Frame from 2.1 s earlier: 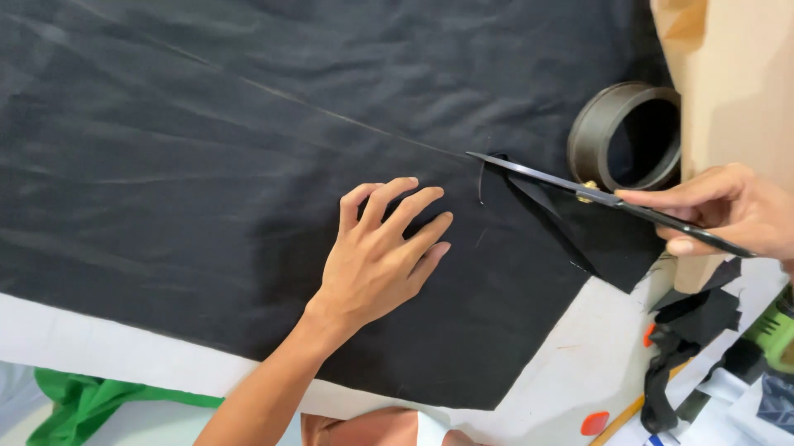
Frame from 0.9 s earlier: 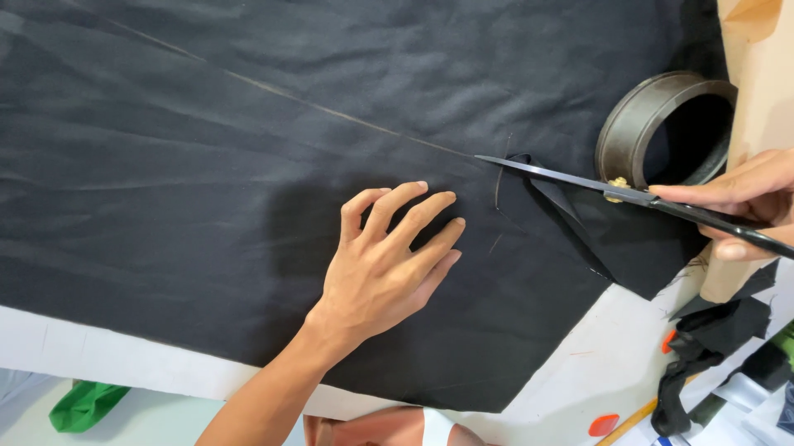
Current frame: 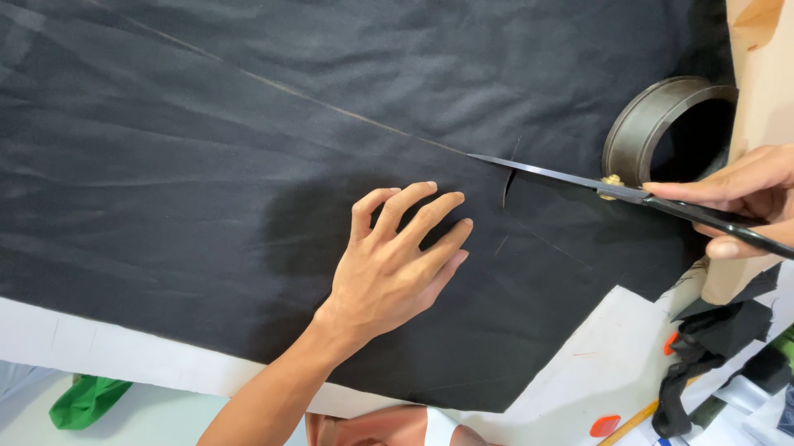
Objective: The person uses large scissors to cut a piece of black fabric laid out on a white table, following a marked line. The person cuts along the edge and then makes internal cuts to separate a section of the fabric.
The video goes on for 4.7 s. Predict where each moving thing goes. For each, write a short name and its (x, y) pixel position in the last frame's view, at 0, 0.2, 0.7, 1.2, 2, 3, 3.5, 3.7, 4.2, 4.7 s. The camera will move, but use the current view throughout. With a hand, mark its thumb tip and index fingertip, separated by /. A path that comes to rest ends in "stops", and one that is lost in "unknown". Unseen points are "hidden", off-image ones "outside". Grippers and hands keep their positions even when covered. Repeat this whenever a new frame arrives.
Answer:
large black-handled scissors: (620, 192) (617, 192) (605, 190) (588, 192) (561, 195) (534, 180) (516, 168) (511, 168) (489, 157) (460, 146)
left hand: (457, 238)/(460, 231) (456, 238)/(459, 231) (456, 237)/(459, 231) (457, 237)/(458, 232) (453, 234)/(453, 233) (447, 236)/(448, 235) (442, 235)/(443, 235) stops
right hand: (705, 256)/(650, 185) (700, 258)/(651, 185) (684, 259)/(636, 187) (664, 262)/(620, 187) (630, 270)/(593, 190) (596, 260)/(567, 186) (575, 247)/(547, 173) (568, 247)/(541, 173) (546, 235)/(519, 160) (521, 222)/(488, 151)

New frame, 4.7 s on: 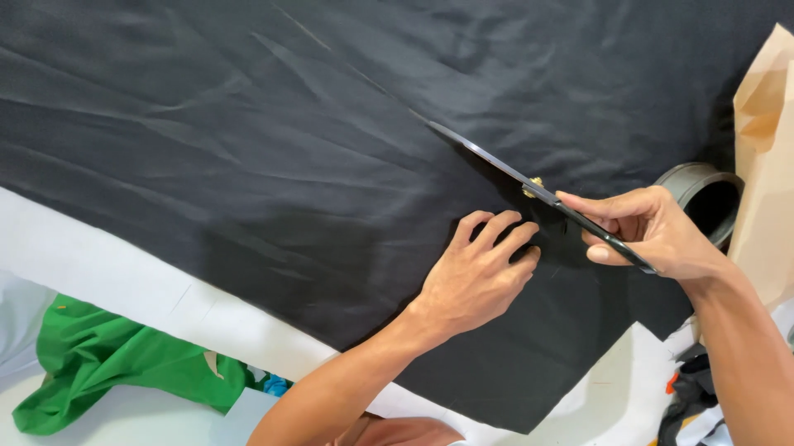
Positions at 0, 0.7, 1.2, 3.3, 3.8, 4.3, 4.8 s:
large black-handled scissors: (538, 191) (523, 182) (513, 175) hidden hidden hidden (475, 255)
right hand: (585, 255)/(560, 197) (568, 244)/(543, 188) (556, 239)/(535, 184) unknown

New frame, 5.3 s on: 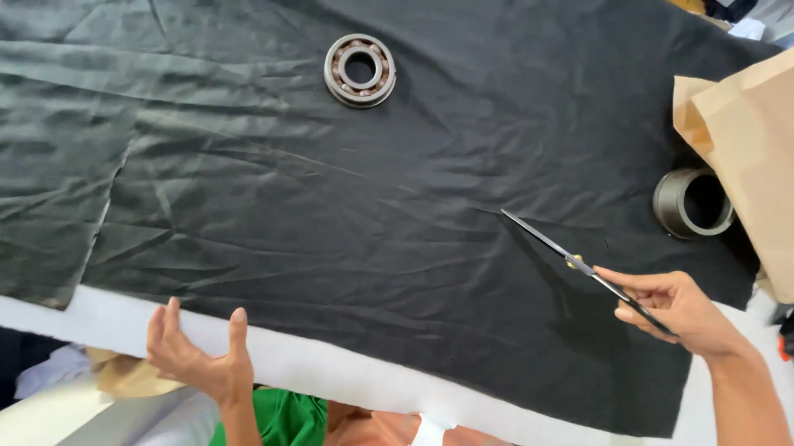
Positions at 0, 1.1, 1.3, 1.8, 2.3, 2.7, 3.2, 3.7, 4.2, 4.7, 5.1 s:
large black-handled scissors: (579, 264) (596, 227) (575, 225) (554, 224) (553, 225) (548, 225) (532, 222) (521, 218) (517, 216) (503, 213) (488, 205)
left hand: (240, 307)/(173, 299) (247, 298)/(188, 293) (250, 296)/(188, 292) (257, 292)/(197, 291) stops
right hand: (612, 311)/(594, 269) (653, 257)/(615, 227) (628, 254)/(592, 226) (605, 257)/(570, 225) (605, 257)/(570, 223) (602, 257)/(565, 223) (582, 255)/(547, 222) (571, 252)/(539, 218) (564, 249)/(532, 215) (551, 245)/(517, 213) (533, 237)/(504, 207)

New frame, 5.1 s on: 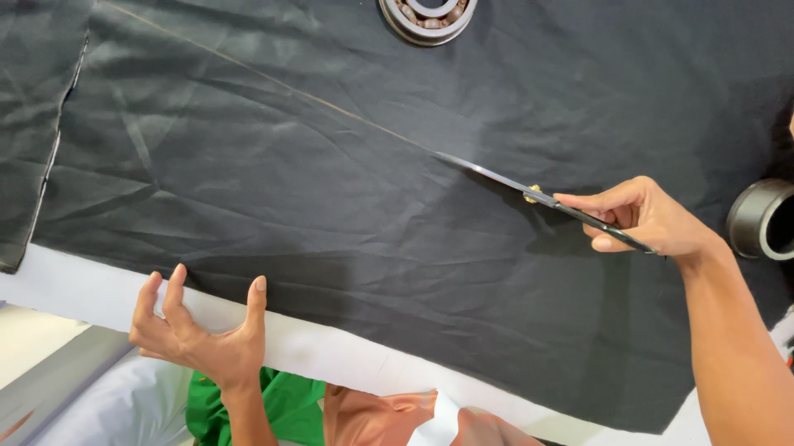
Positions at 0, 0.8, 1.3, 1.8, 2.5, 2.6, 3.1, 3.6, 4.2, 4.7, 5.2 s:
large black-handled scissors: (540, 197) (519, 185) (511, 178) (503, 177) (484, 166) (481, 164) (465, 156) (443, 144) (437, 142) (428, 141) (396, 126)
left hand: (258, 274)/(184, 270) (259, 275)/(184, 270) (258, 275)/(182, 270) (256, 275)/(181, 270) (256, 274)/(181, 270) (255, 274)/(180, 270) (253, 276)/(181, 271) (252, 276)/(179, 271) (242, 276)/(186, 267) stops
right hand: (589, 246)/(558, 201) (570, 234)/(537, 190) (560, 229)/(530, 182) (550, 227)/(522, 180) (532, 217)/(502, 169) (527, 214)/(496, 165) (511, 209)/(481, 157) (494, 195)/(462, 147) (486, 192)/(456, 144) (475, 192)/(446, 145) (444, 174)/(417, 130)

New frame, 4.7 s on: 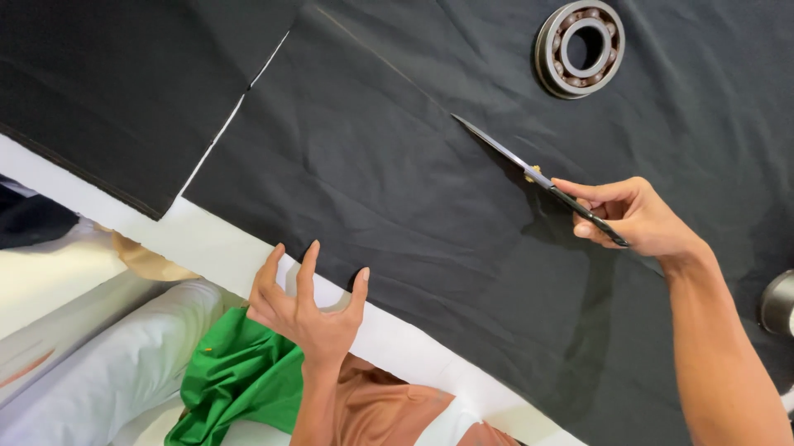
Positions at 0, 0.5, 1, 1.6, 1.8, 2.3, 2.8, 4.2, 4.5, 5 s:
large black-handled scissors: (537, 177) (519, 160) (512, 154) (499, 148) (489, 136) (481, 133) (462, 115) (434, 87) (429, 87) (420, 79)
right hand: (574, 231)/(552, 184) (558, 211)/(535, 167) (551, 206)/(528, 160) (537, 202)/(516, 155) (526, 188)/(505, 144) (518, 188)/(498, 141) (498, 169)/(478, 123) (475, 137)/(454, 95) (469, 141)/(449, 95) (460, 128)/(438, 85)

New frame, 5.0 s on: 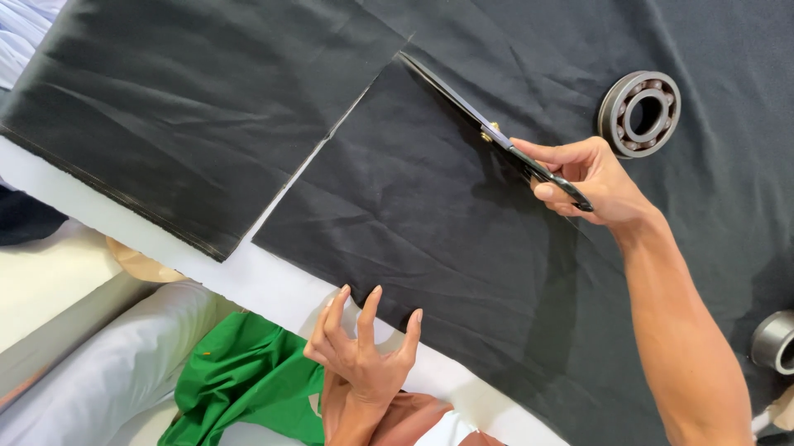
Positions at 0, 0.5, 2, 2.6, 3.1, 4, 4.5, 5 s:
large black-handled scissors: (496, 138) (493, 134) (536, 322) (531, 440) outside outside outside outside
black fabric panel: (491, 294) (491, 294) (491, 294) (491, 294) (491, 294) (526, 290) (533, 301) (543, 309)
left hand: (414, 307)/(379, 292) (414, 307)/(379, 292) (409, 320)/(378, 303) (407, 313)/(377, 305) (405, 316)/(387, 318) (537, 354)/(552, 320) (549, 361)/(560, 330) (579, 392)/(593, 368)
right hand: (535, 191)/(512, 144) (531, 191)/(510, 141) (519, 384)/(541, 339) outside outside outside outside outside

